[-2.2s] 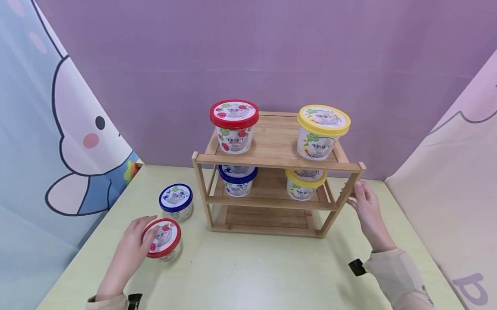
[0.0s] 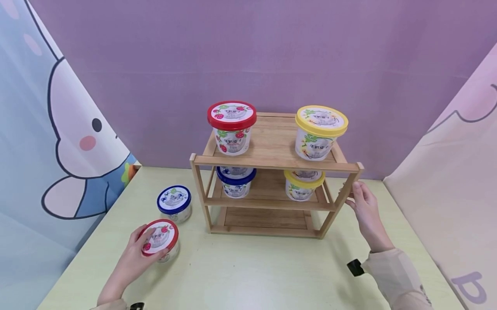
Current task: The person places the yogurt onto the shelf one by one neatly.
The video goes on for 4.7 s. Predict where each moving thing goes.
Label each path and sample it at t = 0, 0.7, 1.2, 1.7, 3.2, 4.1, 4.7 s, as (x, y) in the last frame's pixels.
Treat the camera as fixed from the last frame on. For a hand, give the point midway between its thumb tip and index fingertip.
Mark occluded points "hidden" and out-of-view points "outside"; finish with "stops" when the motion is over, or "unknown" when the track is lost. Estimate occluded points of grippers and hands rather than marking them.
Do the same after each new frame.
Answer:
red-lidded strawberry yogurt cup: (161, 240) (161, 240) (160, 241) (161, 241) (204, 232) (254, 231) (280, 233)
left hand: (160, 239) (160, 238) (159, 238) (160, 239) (203, 231) (253, 234) (280, 235)

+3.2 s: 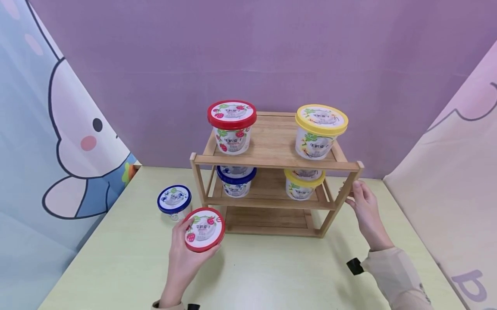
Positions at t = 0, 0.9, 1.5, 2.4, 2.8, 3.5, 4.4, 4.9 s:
red-lidded strawberry yogurt cup: (204, 232) (254, 230) (280, 232) (293, 226) (294, 223) (296, 222) stops
left hand: (204, 230) (253, 233) (281, 234) (294, 228) (296, 224) (299, 222) (296, 220) (293, 219)

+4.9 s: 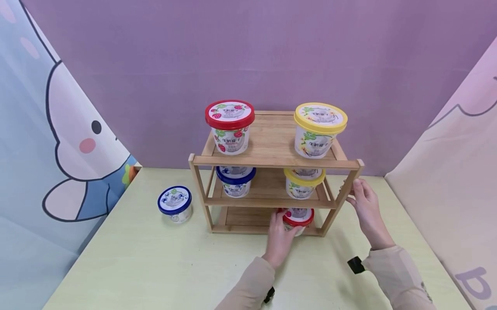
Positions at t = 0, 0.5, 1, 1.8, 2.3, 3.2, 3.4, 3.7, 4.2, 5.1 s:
left hand: (294, 218) (294, 214) (295, 209) (295, 208) (293, 210) (285, 227) (276, 230) (261, 231) (230, 229) (182, 218)

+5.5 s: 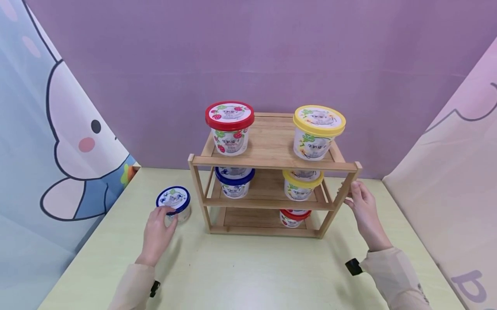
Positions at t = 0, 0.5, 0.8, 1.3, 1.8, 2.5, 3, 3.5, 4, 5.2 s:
left hand: (173, 214) (173, 209) (174, 209) (176, 208) (184, 205) (188, 202) (183, 204) (182, 206) (182, 204) (180, 201)

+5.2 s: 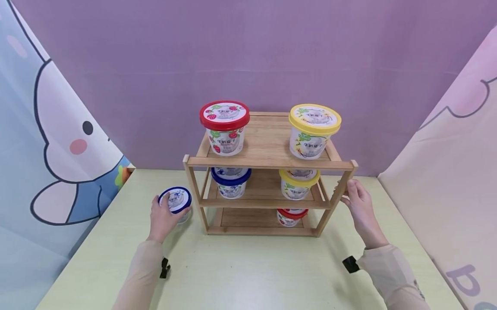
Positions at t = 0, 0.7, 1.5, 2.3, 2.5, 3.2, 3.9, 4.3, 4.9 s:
blue-lidded blueberry yogurt cup: (175, 204) (176, 204) (171, 202) (169, 214) (170, 218) (190, 231) (218, 235) (226, 232) (232, 225)
left hand: (176, 202) (175, 201) (172, 201) (169, 214) (170, 219) (191, 234) (220, 237) (228, 234) (233, 226)

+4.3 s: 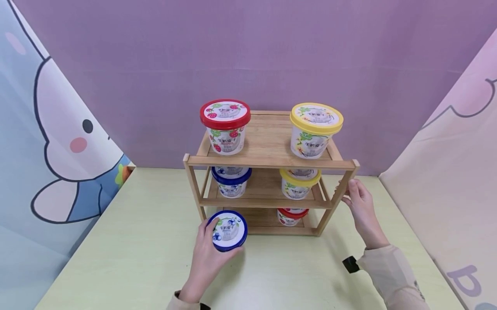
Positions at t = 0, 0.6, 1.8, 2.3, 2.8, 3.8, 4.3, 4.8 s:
blue-lidded blueberry yogurt cup: (227, 232) (232, 224) (234, 220) (235, 219) (234, 218) stops
left hand: (228, 234) (233, 225) (232, 214) (231, 214) stops

